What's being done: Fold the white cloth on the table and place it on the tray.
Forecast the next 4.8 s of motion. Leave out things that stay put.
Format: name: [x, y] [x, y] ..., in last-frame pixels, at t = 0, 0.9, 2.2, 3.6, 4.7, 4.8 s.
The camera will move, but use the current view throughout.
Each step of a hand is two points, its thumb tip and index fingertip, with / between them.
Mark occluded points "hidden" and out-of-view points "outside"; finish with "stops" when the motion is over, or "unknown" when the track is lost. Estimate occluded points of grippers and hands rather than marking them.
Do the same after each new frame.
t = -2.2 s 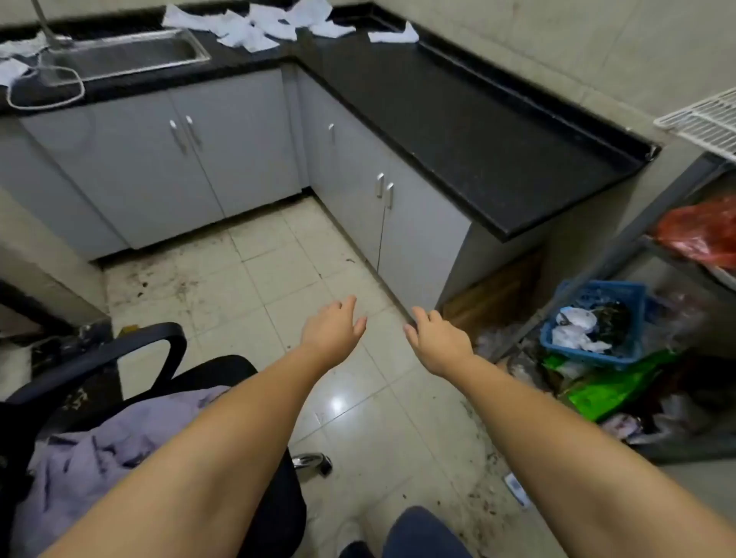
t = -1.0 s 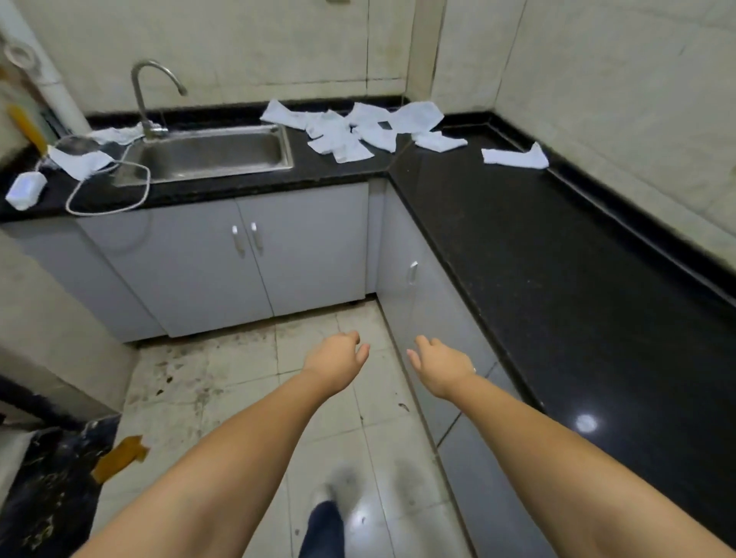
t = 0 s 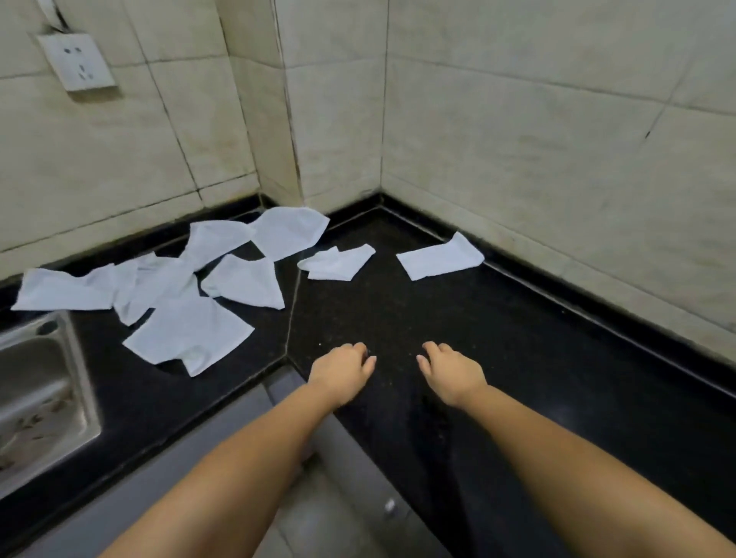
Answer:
white cloth: [440, 258] [440, 251] [485, 313] [452, 373] [449, 365] [442, 364]
left hand: [374, 353]/[362, 360] [398, 256]/[408, 255] [523, 276]/[514, 279] [409, 351]/[408, 360] [400, 347]/[399, 345] [392, 351]/[391, 348]
right hand: [418, 351]/[424, 345] [409, 266]/[417, 267] [507, 278]/[512, 272] [506, 398]/[503, 400] [414, 361]/[417, 360] [379, 382]/[390, 383]

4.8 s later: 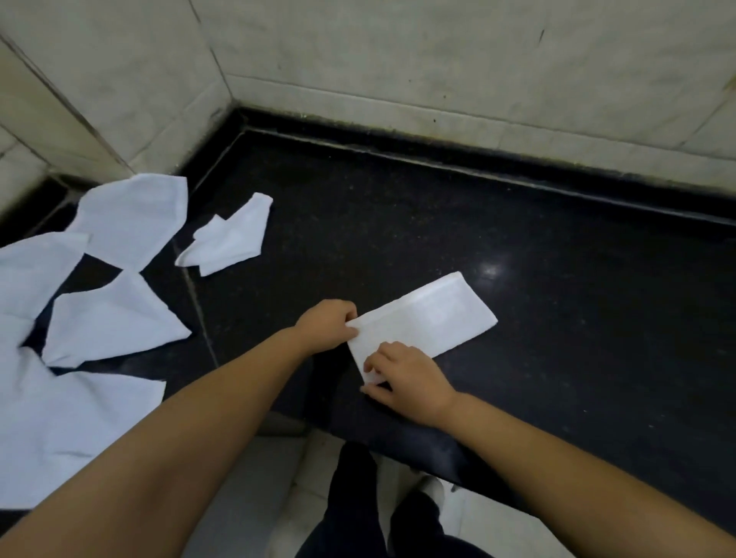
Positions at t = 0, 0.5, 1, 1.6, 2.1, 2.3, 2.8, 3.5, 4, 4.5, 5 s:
white cloth: [421, 322] [426, 319] [446, 313] [449, 313] [444, 319] [453, 309] [591, 394] outside hidden hidden hidden
left hand: [356, 329]/[353, 326] [361, 309]/[375, 308] [451, 273]/[443, 275] [429, 268]/[407, 263] [422, 314]/[416, 316] [428, 296]/[428, 299] [577, 343]/[582, 346] outside unknown
right hand: [363, 386]/[374, 373] [391, 357]/[382, 352] [492, 313]/[483, 311] [476, 288]/[481, 278] [463, 312]/[468, 306] [468, 310]/[469, 304] [651, 398]/[628, 392] unknown

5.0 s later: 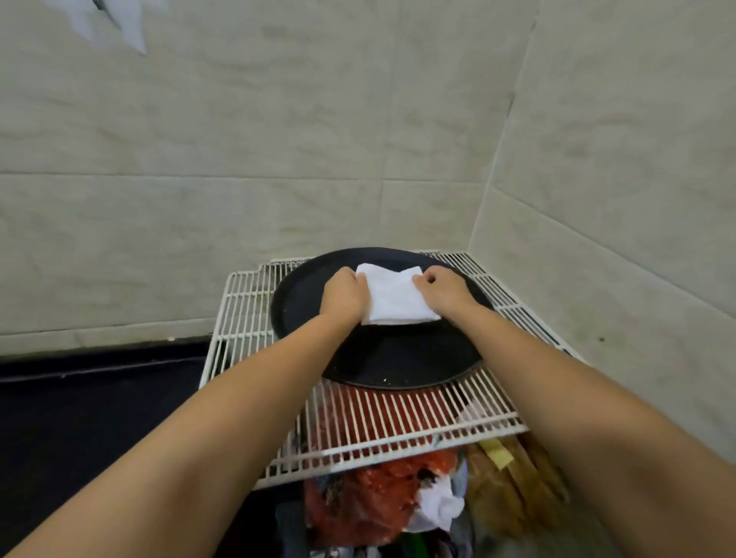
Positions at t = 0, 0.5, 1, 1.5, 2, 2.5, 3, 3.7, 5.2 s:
white cloth: [394, 296] [386, 308] [385, 309] [385, 309] hidden hidden hidden hidden hidden
left hand: [355, 273]/[358, 291] [344, 292]/[341, 293] [328, 276]/[311, 275] outside unknown
right hand: [418, 274]/[423, 291] [408, 285]/[408, 287] [388, 267]/[401, 270] outside unknown

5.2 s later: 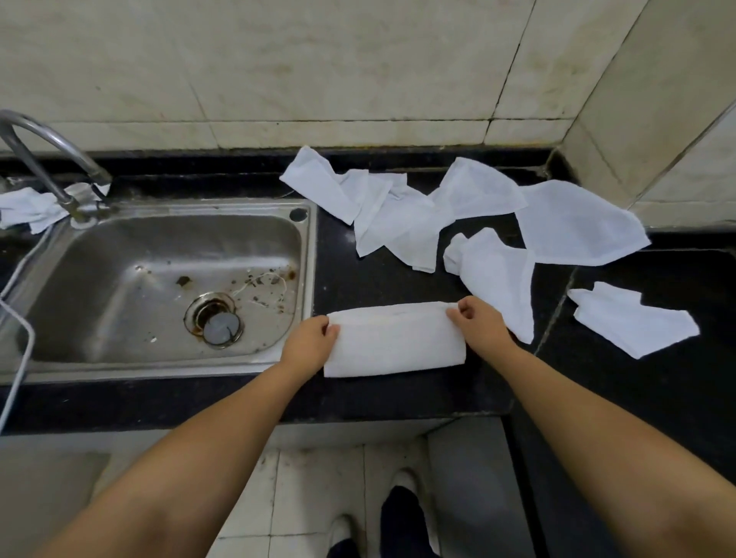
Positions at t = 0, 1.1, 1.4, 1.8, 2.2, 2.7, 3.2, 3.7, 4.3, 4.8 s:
white cloth: [394, 339] [381, 345] [378, 344] [399, 336] [411, 329] [409, 327] [407, 327] [448, 321] outside hidden
left hand: [333, 324]/[325, 341] [318, 360]/[314, 357] [319, 352]/[320, 354] [382, 301]/[385, 307] [405, 285]/[400, 291] [377, 291]/[358, 294] [379, 329]/[377, 336] [421, 303]/[425, 294] outside unknown
right hand: [450, 308]/[455, 315] [340, 447]/[343, 416] [348, 394]/[351, 391] [423, 339]/[422, 342] [453, 324]/[454, 333] [429, 306]/[437, 296] [421, 316]/[433, 318] [465, 330]/[459, 323] outside unknown

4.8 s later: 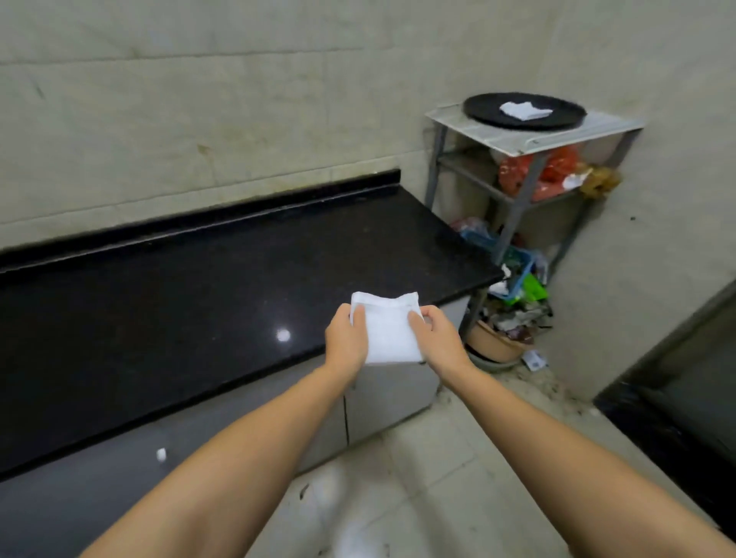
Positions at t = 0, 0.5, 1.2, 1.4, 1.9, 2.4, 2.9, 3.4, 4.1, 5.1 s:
white cloth: [388, 328] [536, 238] [555, 83] [549, 75] [535, 98] [534, 101] [549, 95] hidden hidden hidden
left hand: [356, 306]/[357, 325] [506, 219]/[509, 234] [531, 72]/[530, 85] [521, 70]/[522, 81] [498, 102]/[495, 114] [500, 104]/[484, 108] [473, 100]/[463, 112] [411, 261]/[418, 285] [240, 408]/[252, 425] outside
right hand: [412, 310]/[408, 320] [557, 230]/[560, 240] [568, 77]/[563, 83] [552, 73]/[548, 82] [527, 104]/[536, 104] [526, 104]/[526, 109] [493, 87]/[488, 91] [421, 248]/[402, 247] [251, 362]/[240, 366] outside

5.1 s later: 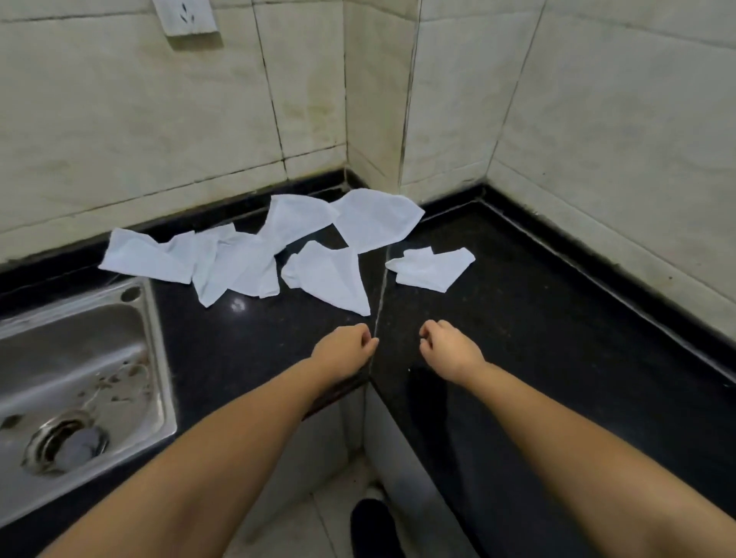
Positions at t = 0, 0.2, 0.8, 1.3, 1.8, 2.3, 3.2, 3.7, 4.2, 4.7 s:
white cloth: [431, 267] [431, 267] [436, 261] [431, 261] [479, 256] [459, 314] [468, 339] [459, 337] stops
left hand: [376, 337]/[366, 346] [387, 292]/[378, 299] [396, 250]/[394, 255] [435, 229]/[427, 246] [439, 215]/[435, 225] [407, 314]/[397, 311] [439, 289]/[445, 278] [410, 316]/[415, 308] [402, 311]/[420, 322] [412, 314]/[419, 314]
right hand: [422, 336]/[422, 333] [422, 289]/[422, 290] [399, 251]/[404, 259] [446, 202]/[439, 204] [534, 208]/[527, 216] [515, 319]/[510, 327] [533, 335]/[541, 328] [408, 347]/[415, 338] [417, 355]/[418, 357] [412, 346]/[415, 349]

